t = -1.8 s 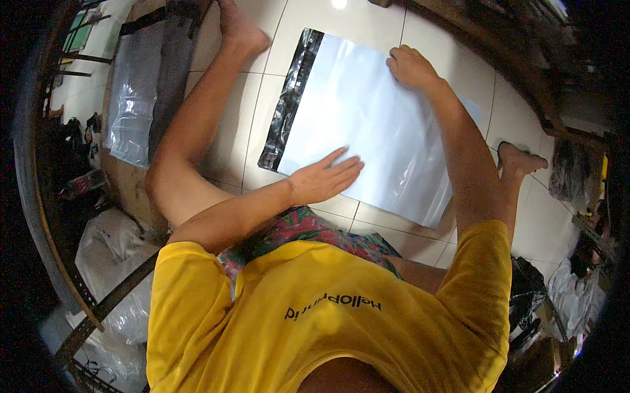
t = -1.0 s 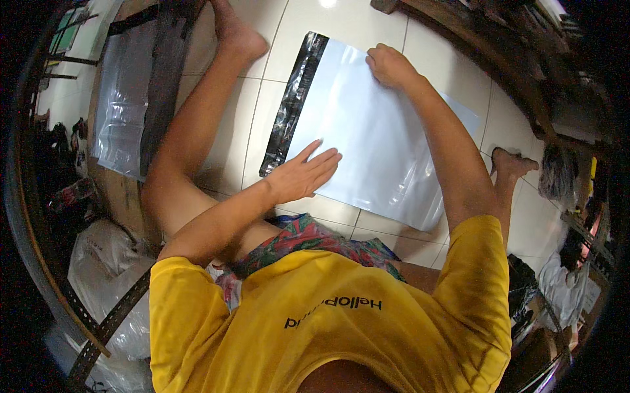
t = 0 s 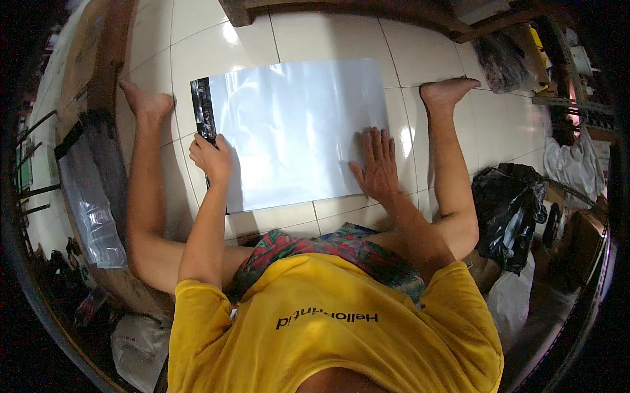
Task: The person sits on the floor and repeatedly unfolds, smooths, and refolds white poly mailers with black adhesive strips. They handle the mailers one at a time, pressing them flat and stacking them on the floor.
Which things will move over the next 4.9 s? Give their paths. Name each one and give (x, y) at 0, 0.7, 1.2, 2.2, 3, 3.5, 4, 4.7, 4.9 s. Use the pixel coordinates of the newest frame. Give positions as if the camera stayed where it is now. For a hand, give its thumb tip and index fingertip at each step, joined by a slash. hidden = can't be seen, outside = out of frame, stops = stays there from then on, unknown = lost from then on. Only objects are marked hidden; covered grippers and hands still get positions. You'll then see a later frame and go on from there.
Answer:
left hand: (218, 136)/(195, 134) (362, 176)/(352, 144) (269, 168)/(246, 145) (349, 97)/(327, 68) (277, 100)/(255, 77) (322, 140)/(301, 113) (278, 152)/(261, 129) (295, 200)/(296, 191) (281, 194)/(282, 184)
right hand: (355, 158)/(372, 130) (351, 170)/(364, 140) (354, 166)/(371, 138) (342, 100)/(355, 68) (343, 114)/(354, 84) (347, 140)/(357, 110) (345, 149)/(350, 122) (330, 194)/(327, 188) (334, 187)/(332, 180)

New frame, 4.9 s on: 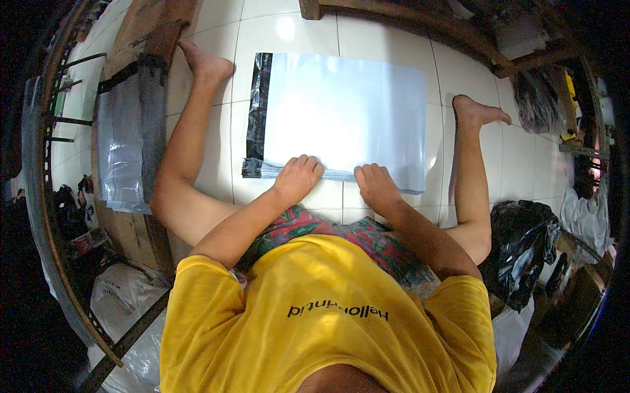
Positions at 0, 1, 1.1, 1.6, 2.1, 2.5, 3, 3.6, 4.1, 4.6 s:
stack of white poly mailers with black adhesive strips: (339, 118) (346, 117) (349, 115) (343, 113) (344, 108) (341, 113) (342, 93) (326, 80) (346, 122) (400, 85)
left hand: (312, 178)/(316, 168) (273, 158)/(273, 144) (268, 151)/(266, 128) (271, 148)/(270, 126) (273, 139)/(269, 130) (298, 149)/(295, 118) (304, 109)/(299, 91) (349, 103)/(339, 109) (346, 104)/(323, 108) (368, 120)/(322, 64)
right hand: (364, 182)/(363, 176) (428, 168)/(430, 161) (424, 153)/(425, 148) (405, 168)/(401, 141) (416, 148)/(421, 129) (416, 135)/(429, 121) (414, 128)/(408, 98) (377, 97)/(359, 64) (357, 140)/(357, 118) (354, 130)/(350, 88)

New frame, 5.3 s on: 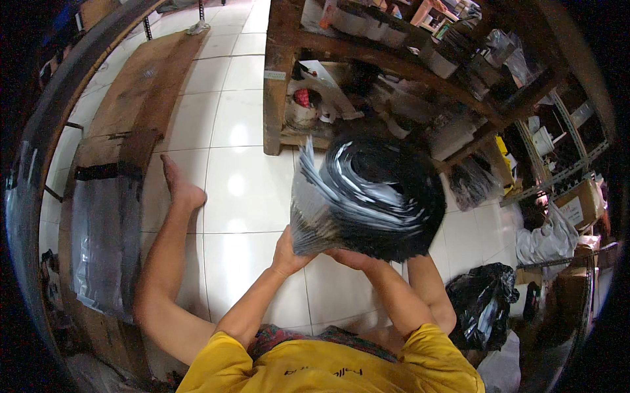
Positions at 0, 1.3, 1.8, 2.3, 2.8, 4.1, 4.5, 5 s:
stack of white poly mailers with black adhesive strips: (356, 204) (358, 220) (349, 229) (360, 217) (359, 220) (365, 220) (357, 222) (364, 217)
right hand: (316, 247)/(317, 228) (331, 131)/(340, 96) (298, 144)/(304, 95) (407, 172)/(393, 73) (289, 149)/(308, 82) (369, 115)/(368, 79) (397, 178)/(384, 151) (393, 177)/(386, 159)

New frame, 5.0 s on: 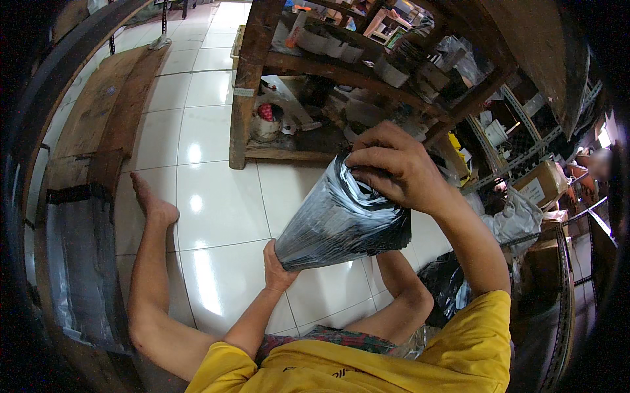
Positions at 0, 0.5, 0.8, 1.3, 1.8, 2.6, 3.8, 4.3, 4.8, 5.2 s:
right hand: (360, 178)/(353, 163) (365, 183)/(353, 172) (362, 188)/(349, 171) (367, 203)/(352, 193) (350, 194)/(340, 190) (335, 194)/(329, 186) (356, 187)/(341, 167) (292, 161)/(295, 121) (359, 159)/(352, 114) (310, 135)/(300, 99)

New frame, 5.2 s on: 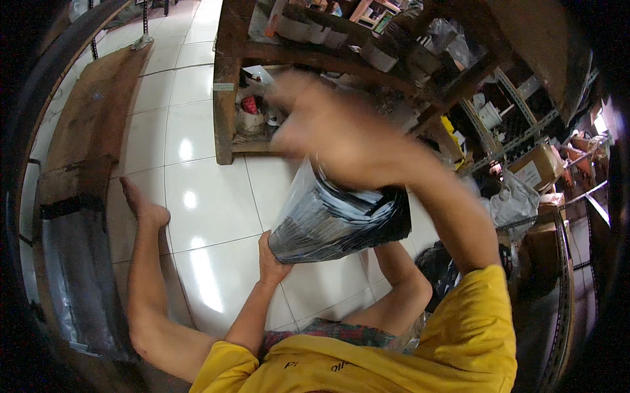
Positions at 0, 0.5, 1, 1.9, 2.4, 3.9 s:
stack of white poly mailers with black adhesive strips: (327, 216) (327, 205) stops
right hand: (286, 132)/(276, 91) (324, 124)/(319, 86) (273, 111)/(282, 70) (362, 129)/(358, 76) (289, 111)/(290, 64) (278, 127)/(273, 93)

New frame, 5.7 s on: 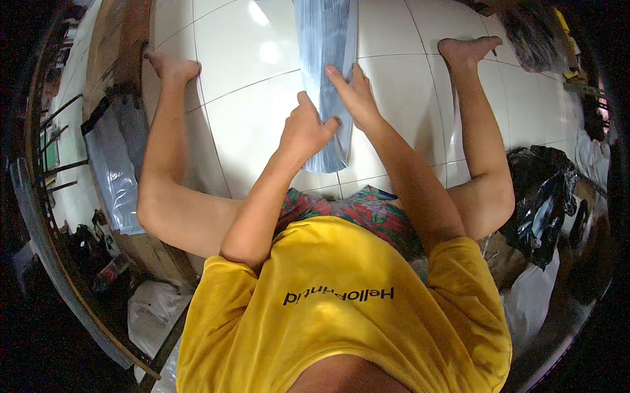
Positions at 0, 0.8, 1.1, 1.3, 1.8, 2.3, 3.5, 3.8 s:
stack of white poly mailers with black adhesive strips: (327, 74) (351, 74) (346, 78) (331, 77) (332, 79) (333, 80) (347, 82) (346, 82)
left hand: (335, 121)/(307, 104) (364, 114)/(357, 83) (343, 111)/(324, 81) (294, 94)/(261, 70) (273, 83)/(257, 77) (266, 81)/(259, 78) (278, 76)/(274, 78) (278, 68)/(275, 72)
right hand: (329, 71)/(344, 65) (376, 102)/(385, 100) (376, 103)/(386, 102) (380, 104)/(388, 100) (386, 101)/(396, 93) (392, 103)/(397, 91) (417, 75)/(418, 79) (418, 72)/(420, 75)

